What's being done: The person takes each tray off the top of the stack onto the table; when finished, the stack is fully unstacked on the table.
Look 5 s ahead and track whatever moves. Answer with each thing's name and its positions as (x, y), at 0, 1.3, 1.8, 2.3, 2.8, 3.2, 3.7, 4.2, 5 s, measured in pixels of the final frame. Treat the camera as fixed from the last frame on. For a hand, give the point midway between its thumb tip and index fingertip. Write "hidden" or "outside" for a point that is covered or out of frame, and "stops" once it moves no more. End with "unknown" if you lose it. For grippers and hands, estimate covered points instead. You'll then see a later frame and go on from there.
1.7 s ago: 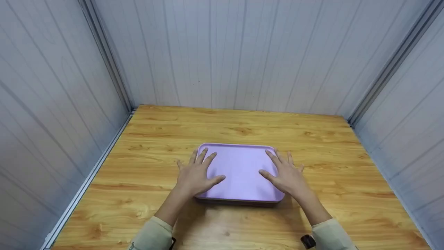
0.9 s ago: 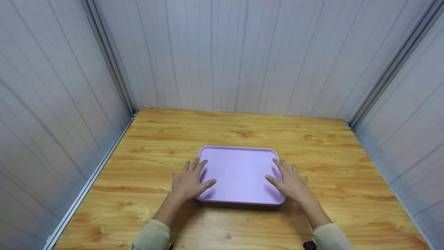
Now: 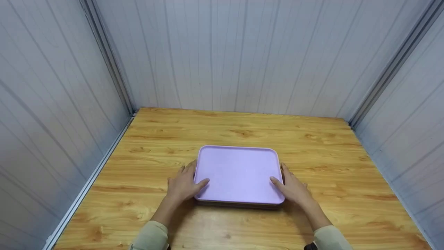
light purple tray: (239, 173) (239, 173) (238, 173) (239, 174) (236, 173) (232, 172) (229, 172) (226, 172) (225, 171)
left hand: (200, 168) (195, 172) (196, 176) (195, 175) (192, 173) (188, 173) (187, 171) (183, 169) (181, 176)

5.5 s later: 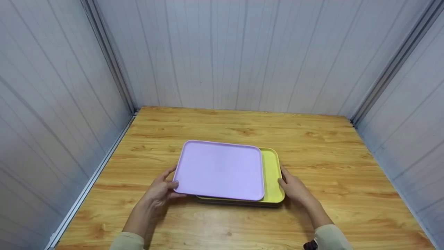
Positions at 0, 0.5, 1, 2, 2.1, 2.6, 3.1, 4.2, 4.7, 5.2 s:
light purple tray: (221, 169) (209, 168) (200, 167) (185, 168) (183, 169) (173, 170) (167, 169) (155, 169) (155, 168) (156, 162)
left hand: (176, 174) (163, 172) (152, 170) (134, 172) (132, 172) (123, 176) (117, 177) (103, 181) (104, 176) (106, 170)

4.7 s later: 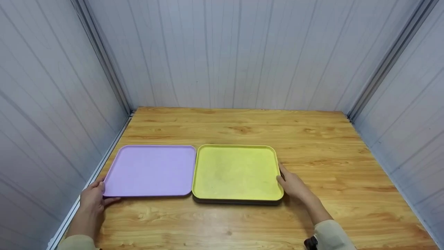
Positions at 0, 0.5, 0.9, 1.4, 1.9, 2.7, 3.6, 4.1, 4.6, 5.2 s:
light purple tray: (153, 169) (154, 163) (156, 159) stops
left hand: (101, 179) (104, 173) (108, 170) (111, 168) (112, 166) (161, 162) (185, 166) (193, 170) (195, 170) (194, 174)

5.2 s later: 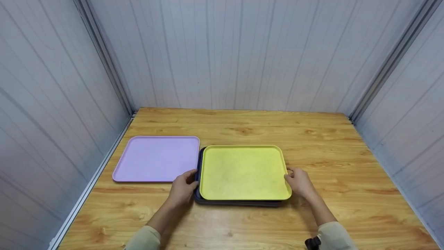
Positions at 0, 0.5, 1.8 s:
yellow tray: (244, 172) (245, 172) (247, 160)

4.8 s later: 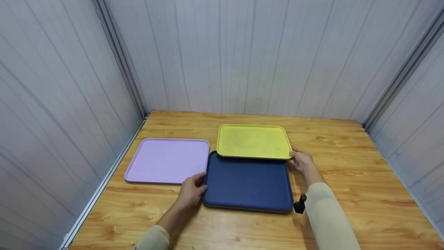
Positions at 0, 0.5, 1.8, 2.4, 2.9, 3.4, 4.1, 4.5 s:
right hand: (289, 149) (287, 147) (281, 146) (279, 148) (280, 153) (281, 162) (283, 176) (284, 179)

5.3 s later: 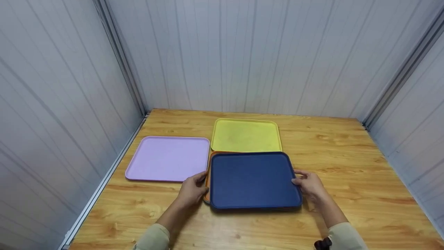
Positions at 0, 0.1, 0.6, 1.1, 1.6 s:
navy blue tray: (253, 180) (254, 180) (255, 181) (263, 180) (272, 177)
right hand: (289, 174) (290, 174) (293, 179) (302, 179) (311, 176)

